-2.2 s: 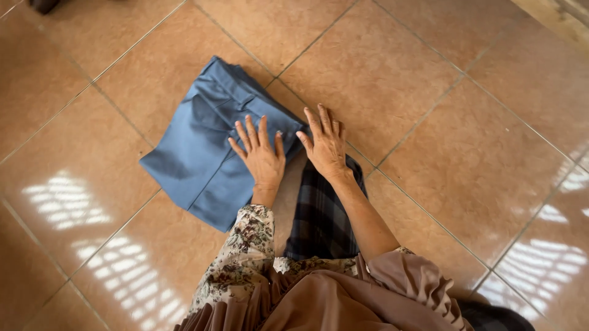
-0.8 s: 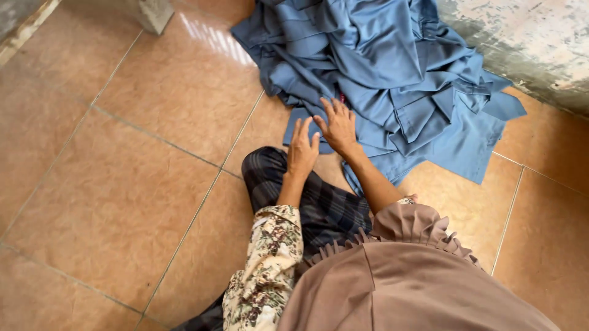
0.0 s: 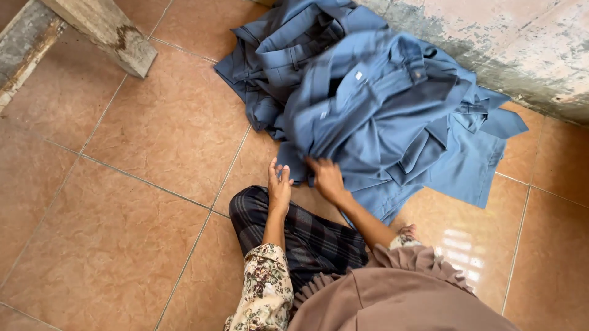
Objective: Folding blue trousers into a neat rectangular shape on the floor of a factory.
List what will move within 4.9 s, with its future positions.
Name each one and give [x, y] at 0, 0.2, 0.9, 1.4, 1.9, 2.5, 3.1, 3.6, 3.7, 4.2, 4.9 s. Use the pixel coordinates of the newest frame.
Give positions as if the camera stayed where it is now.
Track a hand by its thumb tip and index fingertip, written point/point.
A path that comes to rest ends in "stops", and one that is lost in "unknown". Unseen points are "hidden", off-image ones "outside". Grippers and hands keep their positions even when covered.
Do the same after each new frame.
blue trousers: [373, 115] [365, 145] [362, 148] [356, 149] [327, 149] [321, 142] [319, 145] [305, 142] [298, 142] [217, 168] [154, 251]
left hand: [286, 167]/[274, 159] [287, 162]/[265, 157] [297, 155]/[287, 136] [275, 151]/[268, 147] [223, 174]/[222, 180] [221, 173]/[220, 178] [205, 177]/[201, 183] [162, 187]/[151, 193] [154, 207]/[143, 214] [133, 304]/[132, 312] outside
right hand: [318, 169]/[305, 159] [313, 201]/[300, 193] [394, 130]/[408, 116] [379, 76]/[383, 73] [268, 115]/[270, 98] [250, 102]/[252, 100] [233, 207]/[223, 191] [258, 172]/[248, 172] [253, 172]/[244, 172] [194, 227]/[176, 221] [159, 321]/[142, 324]

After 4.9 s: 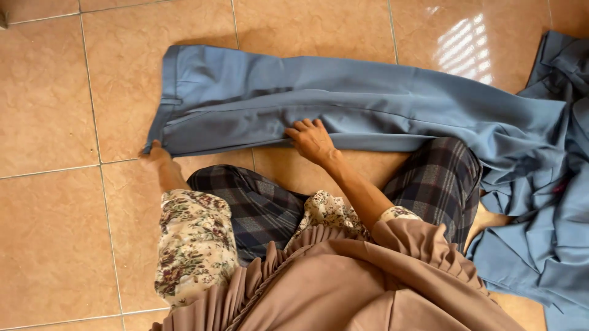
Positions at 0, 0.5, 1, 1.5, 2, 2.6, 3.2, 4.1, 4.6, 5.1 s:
blue trousers: [341, 103] [330, 115] [326, 114] [327, 113] [330, 110] [276, 90] [247, 100] [257, 94] [250, 115] [250, 119]
left hand: [156, 135]/[148, 140] [258, 143]/[258, 130] [277, 154]/[275, 147] [275, 153]/[272, 152] [276, 164]/[277, 158] [185, 124]/[180, 114] [290, 147]/[290, 136] [281, 95]/[280, 91] [294, 170]/[295, 167] [300, 171]/[285, 146]
right hand: [293, 144]/[287, 131] [319, 171]/[321, 165] [380, 149]/[382, 138] [408, 144]/[405, 144] [395, 168]/[395, 154] [364, 148]/[370, 141] [345, 151]/[350, 146] [421, 66]/[425, 46] [422, 161]/[426, 143] [407, 143]/[412, 134]

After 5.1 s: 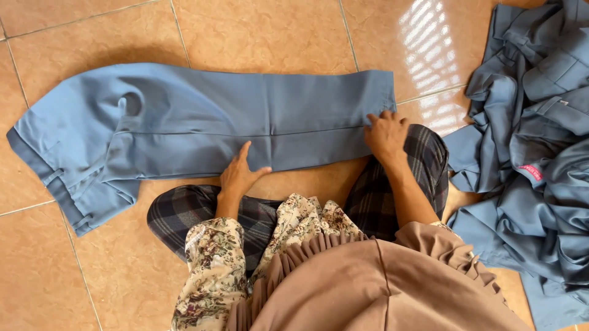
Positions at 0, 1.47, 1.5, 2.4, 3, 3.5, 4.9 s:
blue trousers: [207, 121] [173, 124] [174, 125] [261, 116] [219, 137] [217, 138] [218, 142]
left hand: [267, 168]/[248, 144] [240, 151]/[236, 152] [241, 152]/[237, 153] [355, 146]/[360, 129] [245, 149]/[234, 145] [261, 139]/[252, 124] [251, 143]/[241, 128]
right hand: [368, 127]/[371, 117] [353, 87]/[378, 64] [355, 86]/[373, 66] [403, 69]/[405, 39] [278, 131]/[280, 115] [258, 143]/[253, 124] [301, 113]/[311, 89]

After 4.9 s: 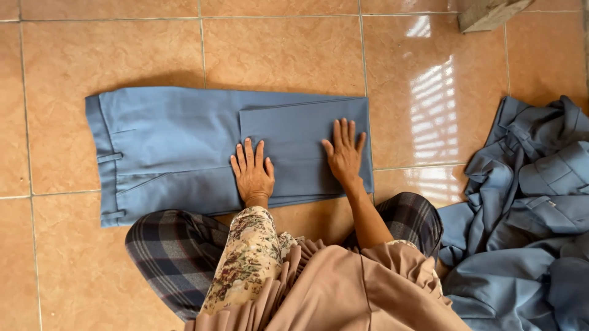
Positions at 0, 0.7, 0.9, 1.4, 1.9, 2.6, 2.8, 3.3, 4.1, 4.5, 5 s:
blue trousers: [235, 149] [256, 133] [265, 130] [339, 137] [316, 133] [306, 137] [310, 143] [312, 149] stops
left hand: [267, 157]/[261, 140] [282, 162]/[271, 142] [295, 171]/[279, 153] [376, 181]/[372, 168] [255, 135]/[250, 141] [256, 167]/[244, 147] [281, 166]/[275, 145] [291, 167]/[286, 149] stops
right hand: [323, 139]/[338, 119] [377, 152]/[387, 144] [398, 140]/[396, 148] [438, 133]/[434, 128] [300, 157]/[303, 142] [329, 162]/[334, 149] [316, 162]/[320, 148] [341, 140]/[348, 124] [366, 97]/[372, 83] [381, 96]/[369, 97] [381, 96]/[369, 98]

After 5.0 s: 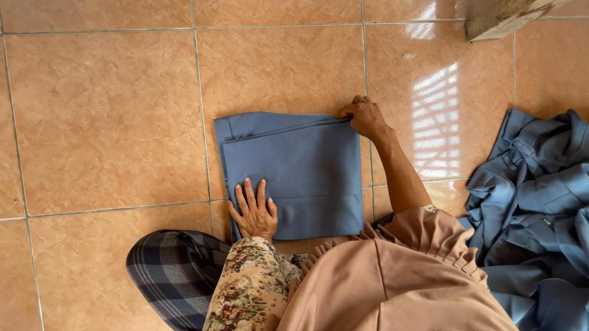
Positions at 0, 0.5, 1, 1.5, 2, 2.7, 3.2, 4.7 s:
blue trousers: [292, 177] [290, 176] [287, 177] [287, 178] [289, 168] [248, 200] [287, 159] [285, 145]
left hand: [267, 198]/[261, 178] [267, 198]/[261, 178] [265, 199]/[259, 181] [264, 196]/[258, 180] [248, 189]/[223, 183] [220, 230]/[218, 215] [288, 175]/[285, 169] [214, 194]/[212, 194]
right hand: [358, 115]/[346, 117] [342, 116]/[341, 103] [339, 156]/[352, 137] [315, 200]/[329, 179] [308, 219]/[325, 182] [314, 224]/[296, 200] [325, 200]/[335, 190] [331, 210]/[334, 206]

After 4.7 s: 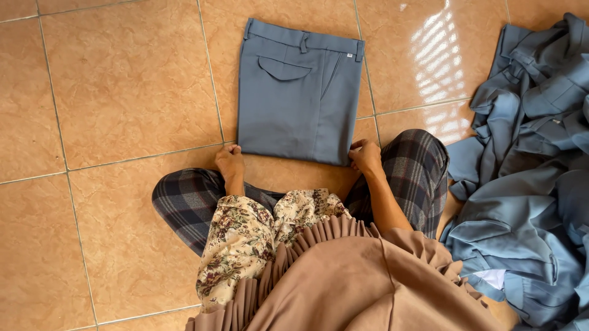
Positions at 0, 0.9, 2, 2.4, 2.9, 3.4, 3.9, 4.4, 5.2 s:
blue trousers: [298, 94] [297, 92] [295, 100] [292, 115] [244, 151] [73, 279] [112, 274] [94, 277] [94, 277]
left hand: [238, 147]/[237, 148] [236, 145]/[236, 147] [298, 151]/[289, 161] [287, 161]/[277, 160] [210, 173]/[203, 165] [92, 319]/[80, 318] [156, 311]/[149, 319] [129, 249]/[94, 261] [213, 138]/[191, 128]
right hand: [349, 153]/[352, 150] [348, 151]/[347, 146] [337, 161]/[346, 148] [346, 131]/[357, 128] [313, 94]/[318, 95] [126, 189]/[140, 159] [160, 211]/[158, 191] [147, 195]/[140, 176] [242, 127]/[246, 106]

